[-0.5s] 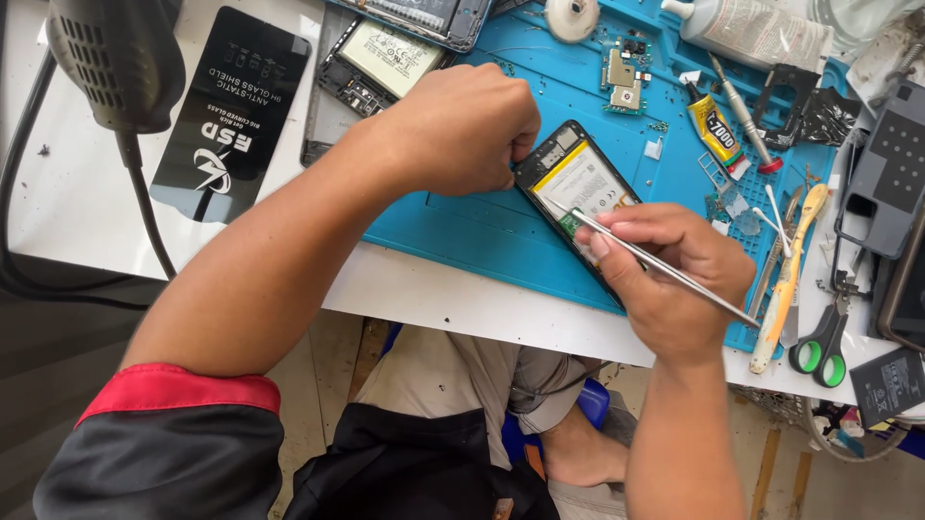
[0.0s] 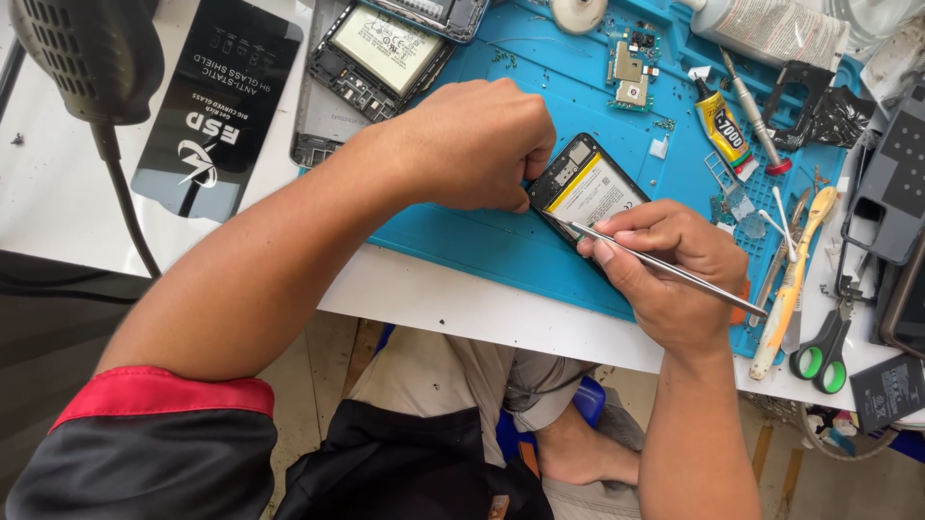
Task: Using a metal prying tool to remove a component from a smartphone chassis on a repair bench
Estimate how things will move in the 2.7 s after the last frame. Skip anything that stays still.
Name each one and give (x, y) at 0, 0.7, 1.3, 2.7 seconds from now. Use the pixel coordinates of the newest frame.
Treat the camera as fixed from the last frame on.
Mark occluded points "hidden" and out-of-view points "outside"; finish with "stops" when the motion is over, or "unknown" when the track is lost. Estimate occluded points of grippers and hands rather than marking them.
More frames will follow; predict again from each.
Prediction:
metal prying tool: (665, 267) (642, 273) (654, 277) (652, 274)

